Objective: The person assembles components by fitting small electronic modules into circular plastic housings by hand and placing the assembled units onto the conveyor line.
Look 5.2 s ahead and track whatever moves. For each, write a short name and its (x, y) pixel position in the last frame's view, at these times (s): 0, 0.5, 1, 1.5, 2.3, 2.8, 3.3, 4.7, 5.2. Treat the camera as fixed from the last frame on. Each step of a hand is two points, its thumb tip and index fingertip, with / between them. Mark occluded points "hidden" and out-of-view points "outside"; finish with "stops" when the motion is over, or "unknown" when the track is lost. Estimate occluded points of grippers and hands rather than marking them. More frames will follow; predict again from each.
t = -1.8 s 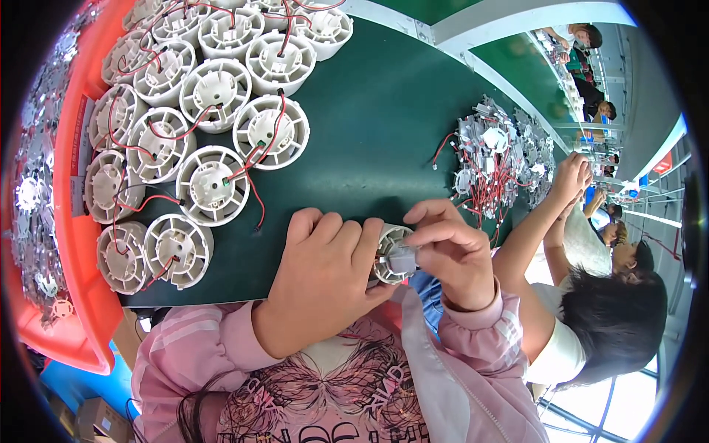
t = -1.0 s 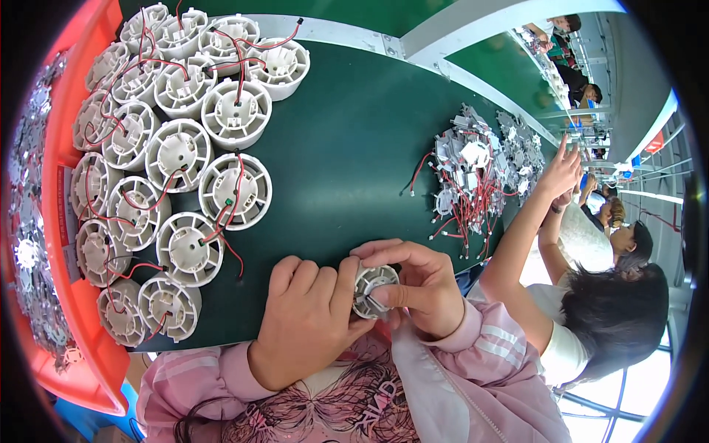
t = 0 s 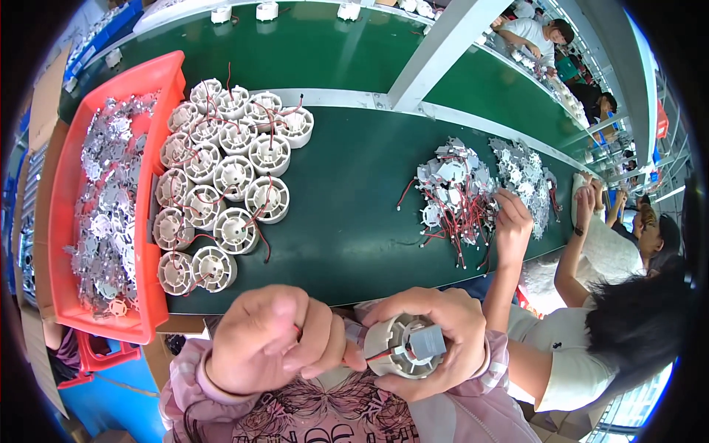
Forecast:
white round plastic housing: (401, 347) (390, 326) (369, 315) (377, 319) (370, 309) (390, 59) (351, 64) (456, 90) (456, 90)
grey module with red wires: (424, 342) (409, 334) (362, 319) (370, 322) (399, 316) (378, 112) hidden hidden hidden
left hand: (264, 313)/(281, 370) (298, 272)/(274, 229) (331, 313)/(377, 304) (348, 317)/(370, 307) (313, 283)/(329, 276) (238, 316)/(187, 263) (152, 330)/(146, 318) (156, 278)/(142, 254) (163, 276)/(147, 252)
right hand: (379, 385)/(378, 315) (365, 355)/(381, 288) (402, 350)/(371, 222) (399, 328)/(322, 268) (361, 349)/(356, 281) (341, 137)/(347, 80) (350, 67)/(362, 52) (275, 33)/(279, 18) (278, 36)/(279, 21)

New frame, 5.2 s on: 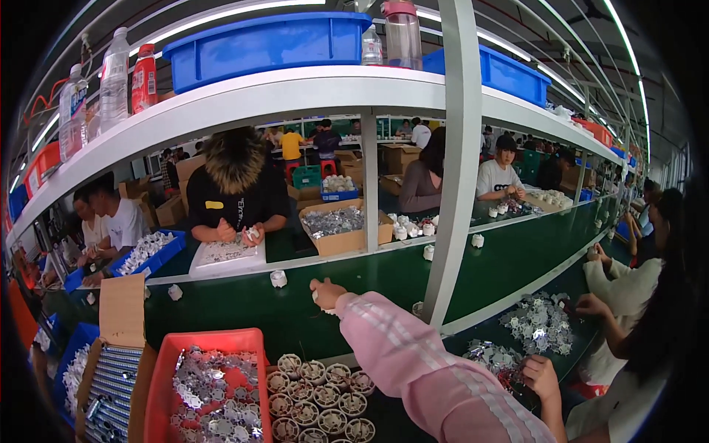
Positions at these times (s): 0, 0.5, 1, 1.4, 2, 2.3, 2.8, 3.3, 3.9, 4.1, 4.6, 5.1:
white round plastic housing: (330, 309) outside (419, 431) (412, 433) (412, 433) (412, 433) (412, 433) (412, 433) (415, 424) (412, 435) outside outside
white round plastic housing: (317, 296) outside (411, 382) stops
grey module with red wires: hidden hidden hidden hidden hidden (492, 302) outside outside outside outside outside outside
left hand: outside outside (430, 441)/(411, 420) (438, 437)/(421, 418) (443, 433)/(432, 427) (467, 427)/(459, 411) outside outside outside/(401, 425) outside/(398, 439) outside outside/(410, 441)
right hand: (316, 300)/(312, 285) outside/(372, 436) (409, 390)/(415, 370) (481, 360)/(481, 347) (471, 339)/(474, 333) (492, 314)/(498, 308) outside outside outside/(421, 441) outside outside outside/(419, 438)

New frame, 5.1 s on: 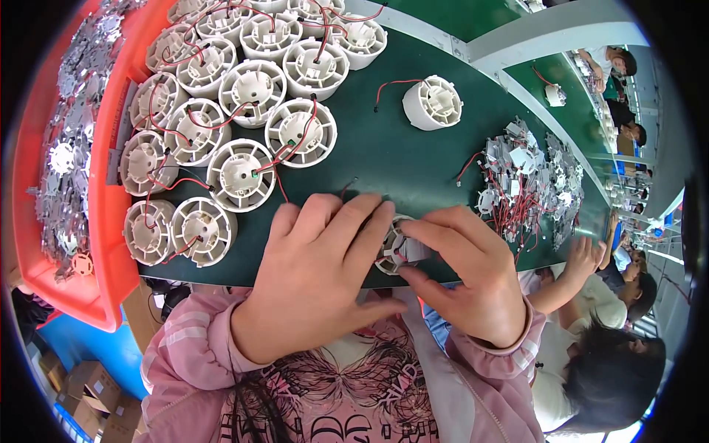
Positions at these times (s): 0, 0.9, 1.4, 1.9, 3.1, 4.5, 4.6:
white round plastic housing: (397, 245) (402, 256) (402, 255) (399, 260) (431, 334) (448, 359) (445, 362)
grey module with red wires: (408, 250) (407, 261) (394, 260) (406, 267) (468, 345) (462, 379) (459, 384)
left hand: (375, 285)/(388, 219) (381, 289)/(385, 233) (385, 282)/(383, 230) (387, 280)/(381, 232) (445, 331)/(387, 346) (451, 362)/(444, 286) (452, 362)/(446, 301)
right hand: (415, 271)/(410, 227) (410, 282)/(408, 240) (389, 264)/(391, 218) (403, 258)/(394, 218) (400, 363)/(438, 302) (403, 397)/(479, 302) (402, 404)/(472, 300)

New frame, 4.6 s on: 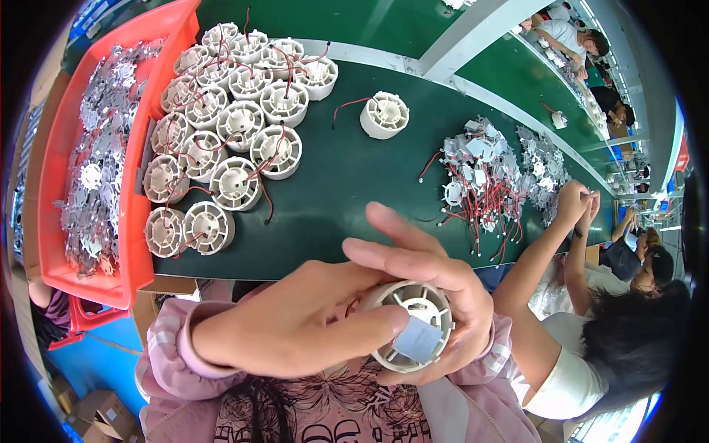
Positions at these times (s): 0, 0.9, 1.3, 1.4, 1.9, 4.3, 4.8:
white round plastic housing: (409, 326) (388, 300) (319, 206) (361, 27) (504, 44) stops
grey module with red wires: (417, 338) (397, 311) (346, 206) (384, 17) hidden hidden hidden
left hand: (398, 307)/(400, 266) (372, 284)/(390, 257) (281, 251)/(270, 180) (206, 277)/(155, 182) (81, 368)/(98, 317) unknown
right hand: (374, 372)/(389, 235) (416, 321)/(340, 238) (331, 211)/(296, 109) (341, 48)/outside outside unknown

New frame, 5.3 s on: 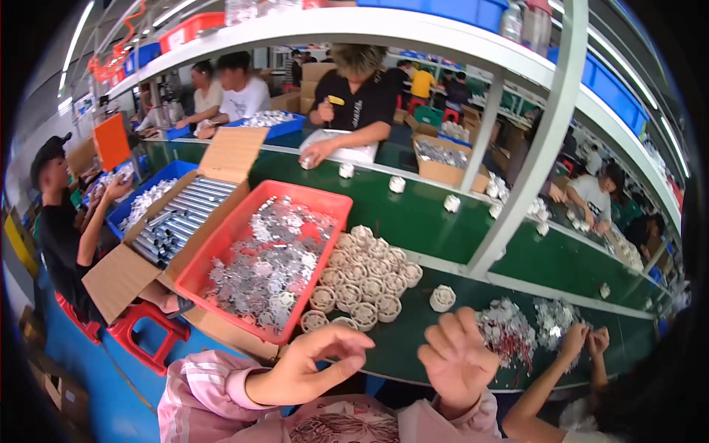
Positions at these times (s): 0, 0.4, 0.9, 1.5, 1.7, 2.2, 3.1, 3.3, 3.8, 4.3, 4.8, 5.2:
white round plastic housing: (442, 298) (442, 298) (442, 298) (425, 354) (425, 354) (431, 348) stops
grey module with red wires: hidden hidden hidden hidden hidden hidden (459, 317) (425, 313) (381, 325) hidden hidden hidden
white round plastic housing: (452, 204) (452, 204) (452, 204) (452, 204) (452, 204) (452, 204) (452, 204) (452, 204) (452, 204) (444, 200) (440, 198) (427, 195)
white round plastic housing: (397, 184) (397, 184) (397, 184) (397, 184) (397, 184) (397, 184) (397, 184) (397, 184) (397, 184) (397, 184) (397, 184) (425, 184)
left hand: (363, 383)/(377, 363) (418, 380)/(422, 347) (393, 360)/(402, 344) (407, 349)/(416, 337) (407, 353)/(412, 347) (413, 347)/(422, 336) (446, 330)/(450, 288) (425, 331)/(434, 313) (388, 325)/(386, 340) (374, 391)/(374, 380) (378, 344)/(372, 357) (391, 330)/(394, 335)
right hand: (482, 346)/(471, 322) (451, 371)/(446, 336) (430, 337)/(429, 320) (424, 364)/(424, 333) (423, 365)/(426, 335) (496, 320)/(505, 310) (460, 316)/(466, 299) (432, 314)/(430, 290) (452, 191)/(468, 180) (500, 212)/(513, 212) (439, 211)/(439, 187) (421, 204)/(424, 185)

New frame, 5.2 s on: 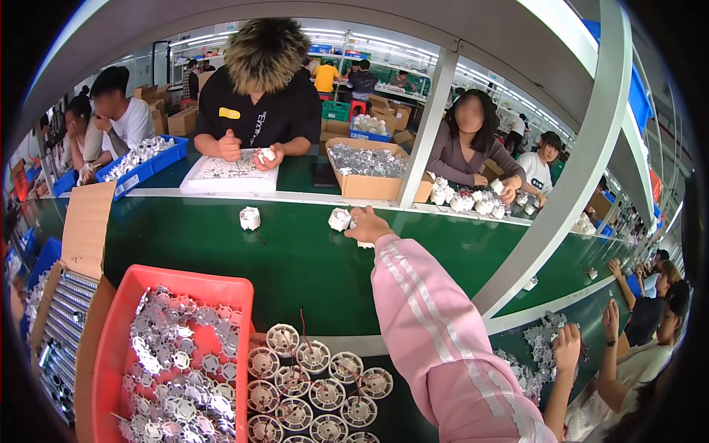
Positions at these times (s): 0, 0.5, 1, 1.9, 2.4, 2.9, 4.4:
grey module with red wires: hidden outside outside (378, 441) outside outside outside
white round plastic housing: (366, 241) (393, 295) (445, 418) (394, 431) stops
white round plastic housing: (357, 219) (378, 273) (418, 405) (416, 365) (413, 386) (397, 390) (397, 390)
left hand: outside outside outside/(387, 435) outside/(384, 441) outside outside outside
right hand: (351, 239)/(350, 210) (378, 262)/(378, 243) (433, 373)/(415, 362) (409, 357)/(416, 342) (410, 397)/(412, 384) (427, 416)/(417, 402) outside

